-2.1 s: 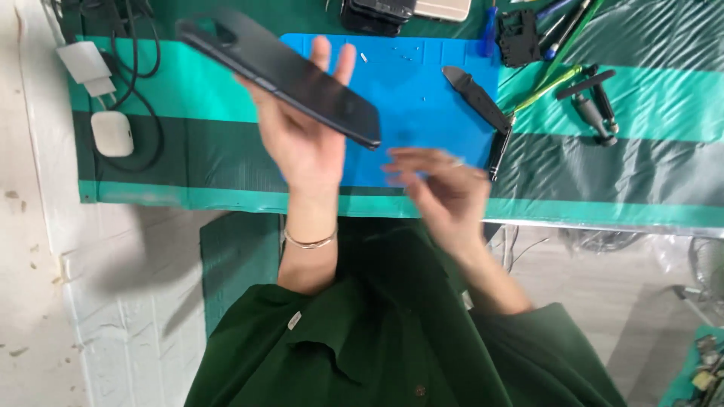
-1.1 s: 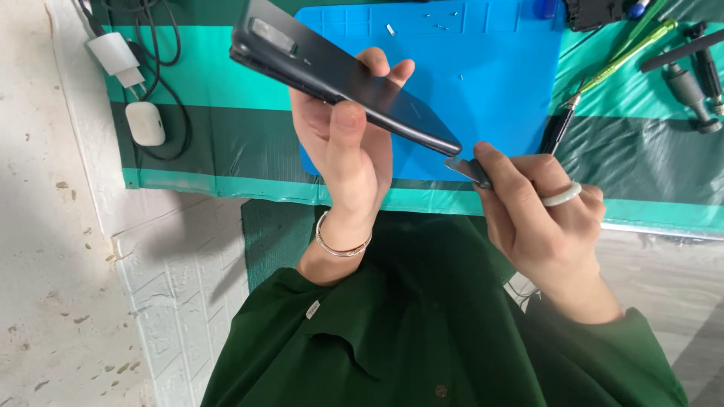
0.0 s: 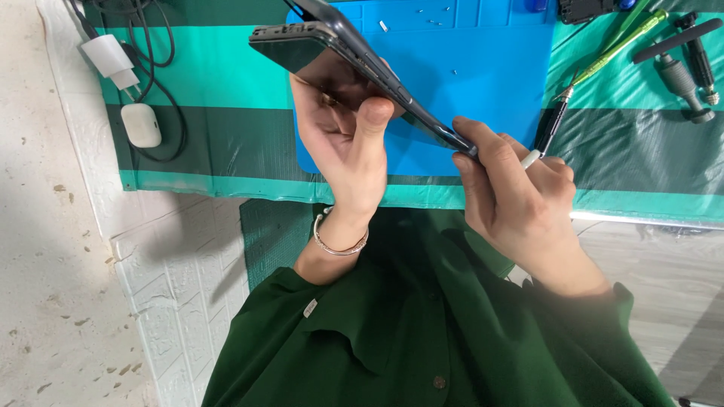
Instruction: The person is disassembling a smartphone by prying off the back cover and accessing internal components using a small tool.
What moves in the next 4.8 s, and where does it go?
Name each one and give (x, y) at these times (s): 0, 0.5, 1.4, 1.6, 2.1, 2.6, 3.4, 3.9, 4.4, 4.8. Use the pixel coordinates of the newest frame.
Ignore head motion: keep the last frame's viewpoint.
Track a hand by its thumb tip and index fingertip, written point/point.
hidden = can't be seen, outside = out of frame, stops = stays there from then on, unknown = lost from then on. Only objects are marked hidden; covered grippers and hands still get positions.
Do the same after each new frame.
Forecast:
black smartphone: (362, 81) (372, 82) (348, 76) (341, 77) (358, 94) (376, 84) (366, 83) (374, 71) (433, 81) (438, 78)
black-handled pry knife: (471, 151) (472, 152) (498, 169) (489, 193) (491, 184) (499, 180) (532, 157) (523, 176) (557, 190) (543, 196)
left hand: (382, 106)/(349, 59) (402, 113)/(360, 77) (329, 94)/(336, 64) (315, 98)/(335, 81) (324, 108)/(353, 70) (360, 97)/(385, 101) (354, 101)/(371, 61) (339, 78)/(373, 32) (401, 76)/(445, 57) (421, 79)/(465, 81)
right hand: (463, 156)/(464, 121) (461, 156)/(468, 131) (480, 183)/(471, 126) (475, 189)/(471, 154) (483, 164)/(480, 133) (476, 159)/(481, 122) (519, 163)/(533, 112) (498, 180)/(489, 136) (510, 177)/(507, 137) (491, 182)/(506, 168)

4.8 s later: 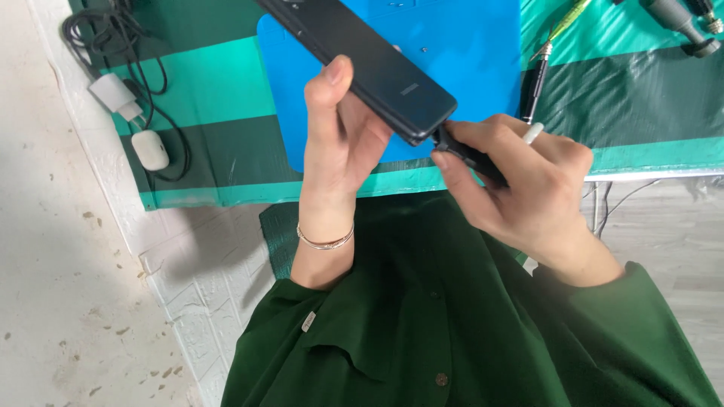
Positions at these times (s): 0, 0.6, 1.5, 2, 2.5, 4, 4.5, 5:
black smartphone: (362, 59) (349, 83) (345, 83) (334, 85) (344, 85) (310, 85) (323, 64) (336, 56)
black-handled pry knife: (473, 158) (467, 167) (463, 150) (463, 143) (456, 148) (455, 150) (452, 139) (449, 157)
left hand: (344, 63)/(391, 57) (350, 98)/(354, 39) (358, 97)/(344, 42) (357, 103)/(324, 46) (349, 96)/(348, 45) (347, 115)/(286, 24) (341, 107)/(333, 59) (289, 66)/(365, 34)
right hand: (441, 153)/(457, 138) (448, 166)/(459, 142) (453, 156)/(459, 130) (450, 144)/(460, 126) (450, 160)/(460, 129) (443, 159)/(443, 115) (436, 147)/(450, 108) (442, 154)/(421, 114)

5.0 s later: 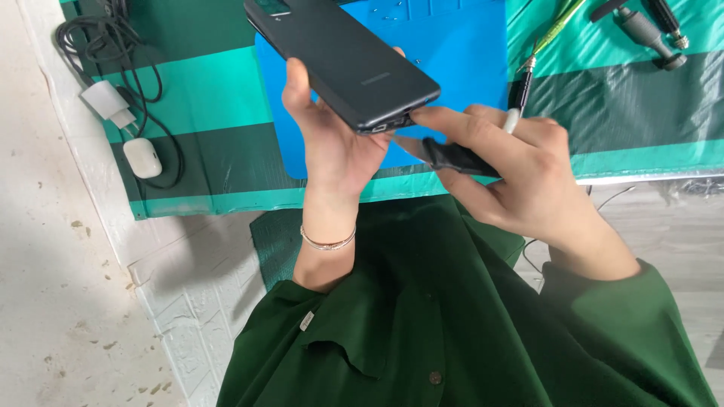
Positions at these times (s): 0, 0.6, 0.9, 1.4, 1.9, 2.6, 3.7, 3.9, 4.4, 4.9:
black smartphone: (342, 62) (360, 52) (364, 52) (355, 63) (351, 66) (354, 27) (335, 25) (360, 30) stops
black-handled pry knife: (452, 156) (470, 149) (470, 152) (458, 165) (434, 162) (441, 128) (459, 104) (464, 104) (464, 105) (463, 113)
left hand: (297, 70)/(369, 41) (295, 50)/(401, 42) (295, 50)/(389, 33) (286, 66)/(384, 40) (290, 80)/(358, 44) (301, 36)/outside (352, 66)/(283, 18) (358, 68)/(295, 25) (357, 76)/(309, 33) (357, 79)/(303, 35)
right hand: (445, 153)/(427, 115) (430, 143)/(445, 88) (430, 153)/(441, 76) (428, 151)/(438, 96) (428, 144)/(433, 97) (441, 104)/(424, 68) (444, 104)/(449, 87) (446, 105)/(451, 82) (448, 102)/(449, 79) (449, 108)/(451, 86)

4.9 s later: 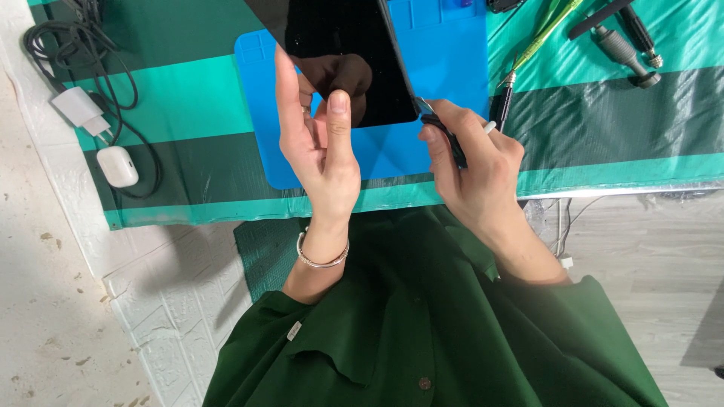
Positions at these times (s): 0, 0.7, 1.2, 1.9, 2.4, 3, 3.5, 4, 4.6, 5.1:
black smartphone: (345, 54) (344, 63) (316, 71) (292, 77) (293, 76) (286, 72) (285, 88) (272, 101) (264, 98) (284, 83)
black-handled pry knife: (446, 136) (438, 129) (403, 118) (383, 121) (375, 123) (404, 139) (380, 169) (379, 180) (384, 174) (374, 152)
left hand: (338, 101)/(282, 54) (374, 108)/(280, 65) (358, 108)/(249, 59) (311, 111)/(227, 70) (322, 127)/(237, 91) (292, 115)/(228, 53) (271, 117)/(255, 67) (263, 124)/(227, 81) (278, 142)/(257, 98) (291, 126)/(240, 72)
right hand: (431, 130)/(433, 108) (423, 122)/(428, 114) (386, 108)/(387, 108) (360, 111)/(363, 114) (364, 121)/(370, 123) (359, 124)/(376, 117) (335, 170)/(326, 123) (360, 167)/(361, 157) (355, 143)/(356, 141) (353, 128)/(358, 131)

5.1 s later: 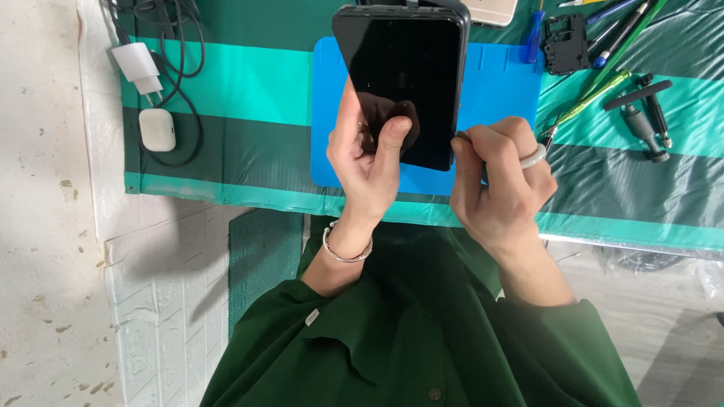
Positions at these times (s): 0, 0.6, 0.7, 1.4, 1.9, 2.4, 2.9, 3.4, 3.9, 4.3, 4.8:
black smartphone: (404, 85) (412, 77) (406, 81) (398, 98) (391, 103) (401, 117) (459, 149) (465, 154) (467, 142) (469, 139) (429, 119)
black-handled pry knife: (477, 161) (484, 154) (488, 148) (459, 143) (459, 152) (510, 180) (546, 152) (547, 135) (548, 119) (558, 106) (532, 147)
left hand: (401, 123)/(362, 67) (403, 110)/(371, 59) (408, 114)/(393, 99) (401, 121)/(393, 112) (399, 133)/(395, 110) (401, 147)/(399, 122) (428, 171)/(426, 141) (431, 155)/(425, 146) (433, 140)/(428, 127) (436, 138)/(423, 135) (407, 119)/(403, 109)
right hand: (466, 136)/(466, 140) (464, 127)/(465, 128) (473, 122)/(469, 130) (457, 139)/(459, 146) (458, 153)/(460, 159) (503, 152)/(470, 141) (466, 202)/(491, 43) (507, 180)/(465, 77) (529, 160)/(484, 65) (542, 169)/(489, 54) (521, 146)/(527, 132)

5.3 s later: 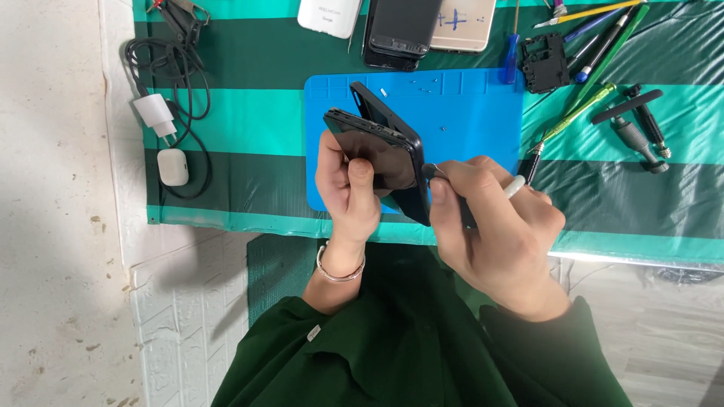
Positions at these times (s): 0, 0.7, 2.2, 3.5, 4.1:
black smartphone: (382, 153) (381, 157) (362, 149) (386, 138) (392, 148)
black-handled pry knife: (455, 194) (448, 189) (441, 193) (450, 172) (457, 178)
left hand: (360, 165)/(369, 147) (354, 168)/(363, 157) (337, 162)/(345, 149) (363, 137)/(360, 144) (368, 157)/(366, 158)
right hand: (441, 183)/(442, 177) (441, 183)/(442, 184) (424, 186)/(431, 175) (433, 160)/(432, 163) (439, 160)/(433, 174)

